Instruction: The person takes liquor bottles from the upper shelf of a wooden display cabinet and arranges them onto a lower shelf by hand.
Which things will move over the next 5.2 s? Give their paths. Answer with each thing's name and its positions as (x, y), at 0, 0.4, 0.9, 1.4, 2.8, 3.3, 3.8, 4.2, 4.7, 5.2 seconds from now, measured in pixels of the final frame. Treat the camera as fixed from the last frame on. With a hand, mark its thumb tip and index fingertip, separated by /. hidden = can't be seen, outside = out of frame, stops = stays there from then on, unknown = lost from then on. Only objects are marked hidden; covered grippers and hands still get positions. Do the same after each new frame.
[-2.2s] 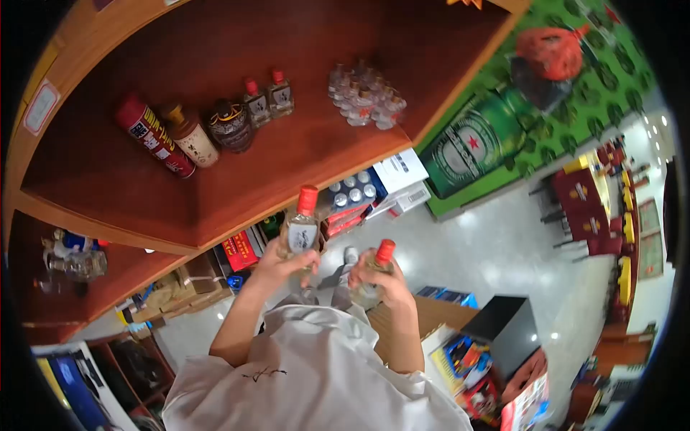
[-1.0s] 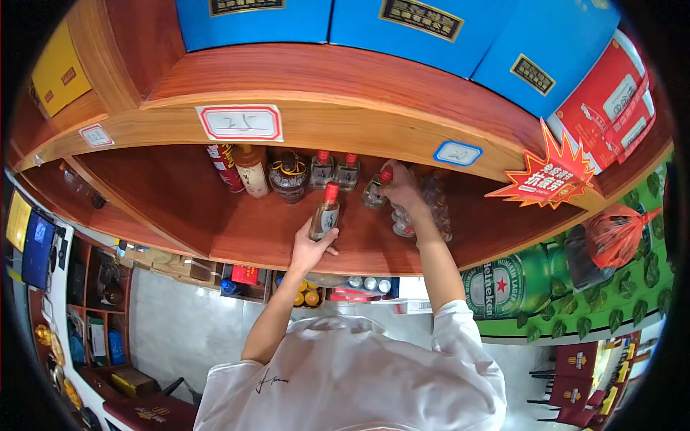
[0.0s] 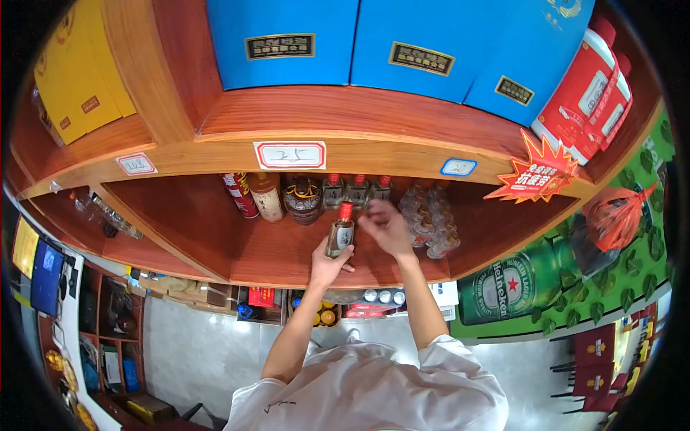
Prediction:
small clear red-capped liquor bottle: (341, 233) (351, 235) (348, 215) (336, 204) stops
left hand: (351, 248)/(346, 236) (353, 248)/(343, 234) (348, 248)/(339, 231) (346, 248)/(336, 225) (343, 250)/(333, 223) (344, 249)/(334, 223) (344, 249)/(335, 224) (345, 250)/(337, 226) (344, 247)/(333, 224) (343, 240)/(339, 226)
right hand: (362, 223)/(373, 200) (354, 239)/(358, 223) (348, 220)/(355, 204) (337, 210)/(349, 192) (327, 177)/(338, 163) (332, 176)/(344, 153) (335, 189)/(346, 183) (338, 188)/(348, 179) (337, 189)/(347, 180) (354, 244)/(354, 246)

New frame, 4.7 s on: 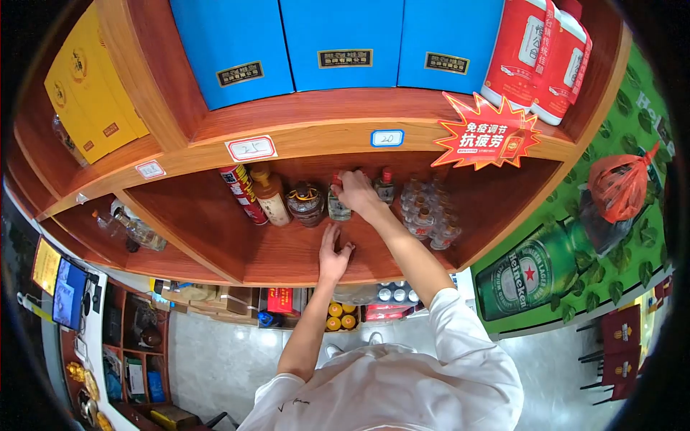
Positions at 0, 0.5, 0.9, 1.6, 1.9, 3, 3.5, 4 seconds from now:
small clear red-capped liquor bottle: hidden hidden hidden (49, 165) (49, 165) (49, 167) (24, 204) (33, 229)
left hand: (347, 244)/(335, 223) (345, 237)/(340, 224) (337, 261)/(338, 257) (222, 401)/(226, 400) (183, 399)/(189, 399) (98, 301)/(99, 290) (37, 254)/(35, 237) (30, 238)/(31, 223)
right hand: (333, 188)/(342, 180) (354, 239)/(355, 242) (358, 243)/(364, 252) (256, 339)/(261, 338) (200, 361)/(203, 358) (41, 159)/(48, 145) unknown

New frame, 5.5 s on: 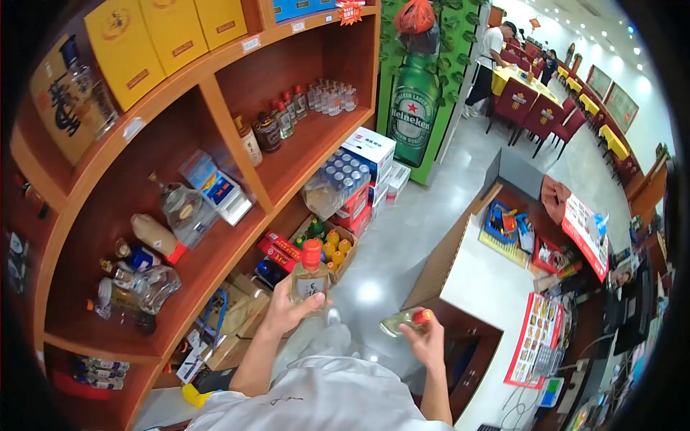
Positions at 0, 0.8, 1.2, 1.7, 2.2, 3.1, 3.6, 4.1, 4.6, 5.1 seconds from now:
small clear red-capped liquor bottle: (309, 280) (305, 120) hidden hidden hidden hidden (295, 114) stops
small clear red-capped liquor bottle: (404, 321) (325, 110) hidden hidden hidden hidden (305, 106) stops
left hand: (321, 294)/(320, 275) (312, 119)/(301, 115) (311, 115)/(300, 111) (312, 143)/(307, 139) (306, 119)/(303, 118) (304, 117)/(300, 117) (323, 247)/(325, 249) (356, 342)/(361, 341) (231, 419)/(230, 422) unknown
right hand: (400, 326)/(411, 314) (327, 107)/(323, 98) (317, 106)/(311, 100) (321, 109)/(316, 102) (315, 105)/(311, 100) (327, 121)/(320, 118) (321, 133)/(319, 133) (321, 293)/(320, 294) (227, 362)/(229, 363) unknown

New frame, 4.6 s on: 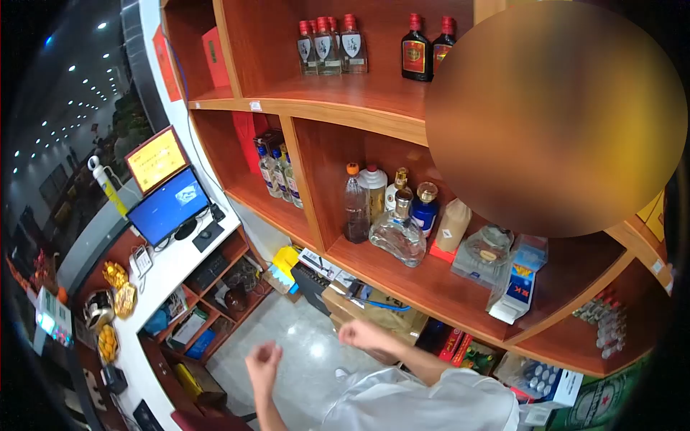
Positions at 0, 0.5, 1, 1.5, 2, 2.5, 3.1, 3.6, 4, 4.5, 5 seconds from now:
small clear red-capped liquor bottle: (308, 50) (308, 50) (312, 58) (309, 57) (323, 57) (300, 43) (433, 389) (454, 393) (572, 349) (592, 323) (584, 328)
small clear red-capped liquor bottle: (328, 48) (328, 48) (327, 50) (342, 55) (332, 53) (296, 61) outside outside (586, 384) (601, 334) (608, 328)
left hand: (280, 349)/(275, 347) (272, 60)/(272, 46) (313, 31)/(301, 22) (305, 30)/(299, 29) (323, 33)/(322, 41) (300, 14)/(305, 21) (454, 407)/(441, 409) (493, 392)/(484, 392) (594, 346)/(585, 351) (610, 318)/(605, 319) (595, 336)/(594, 320)
right hand: (343, 337)/(342, 338) (289, 53)/(306, 50) (312, 31)/(333, 25) (318, 30)/(344, 32) (310, 32)/(317, 42) (278, 33)/(280, 42) outside outside (599, 366)/(594, 372) (608, 325)/(607, 326) (617, 324)/(620, 316)

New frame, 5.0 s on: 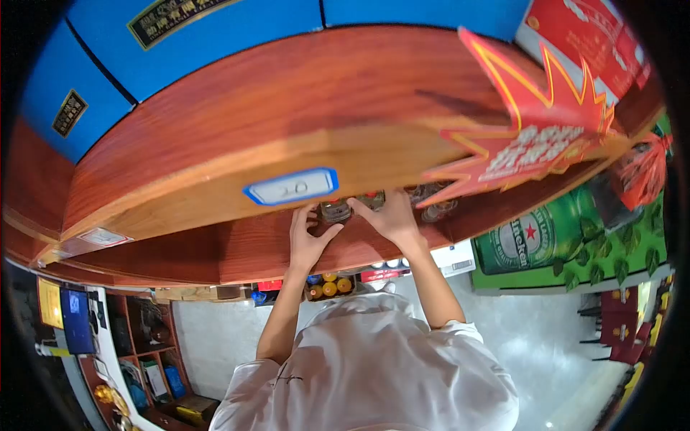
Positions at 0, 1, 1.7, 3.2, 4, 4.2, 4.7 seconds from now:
small clear red-capped liquor bottle: (17, 224) (17, 224) (17, 224) (17, 224) (17, 224) (17, 224) (22, 205)
left hand: (339, 224)/(320, 204) (335, 207)/(321, 197) (333, 202)/(319, 193) (151, 396)/(151, 394) unknown
right hand: (362, 198)/(369, 179) (364, 210)/(379, 206) (361, 205)/(375, 204) (147, 348)/(148, 343) (51, 324)/(47, 322) unknown

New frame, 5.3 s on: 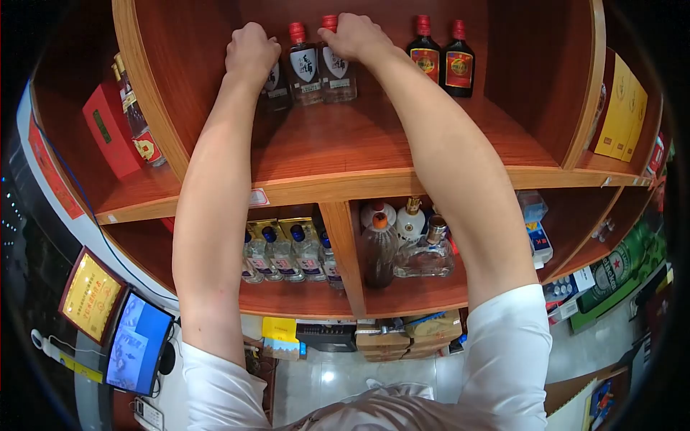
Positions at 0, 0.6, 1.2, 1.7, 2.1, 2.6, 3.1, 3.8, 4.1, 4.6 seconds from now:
small clear red-capped liquor bottle: (274, 81) (276, 86) (275, 84) (271, 87) (267, 93) (273, 90) (275, 84) (610, 328) (546, 350) (590, 254)
small clear red-capped liquor bottle: (336, 65) (360, 64) (358, 65) (350, 69) (362, 66) (368, 56) (342, 43) (541, 421) (557, 401) (586, 334)
left hand: (272, 41)/(260, 42) (274, 36)/(255, 38) (301, 66)/(259, 57) (298, 71)/(274, 73) (298, 76)/(274, 73) (301, 74)/(287, 74) (298, 56)/(287, 61) (602, 317)/(609, 286) (557, 344)/(553, 340) (599, 253)/(593, 252)
right hand: (318, 35)/(340, 31) (339, 35)/(367, 30) (332, 62)/(362, 41) (333, 66)/(351, 67) (342, 66)/(351, 60) (340, 52)/(349, 50) (310, 35)/(318, 42) (547, 417)/(549, 408) (564, 397)/(567, 388) (591, 325)/(592, 319)

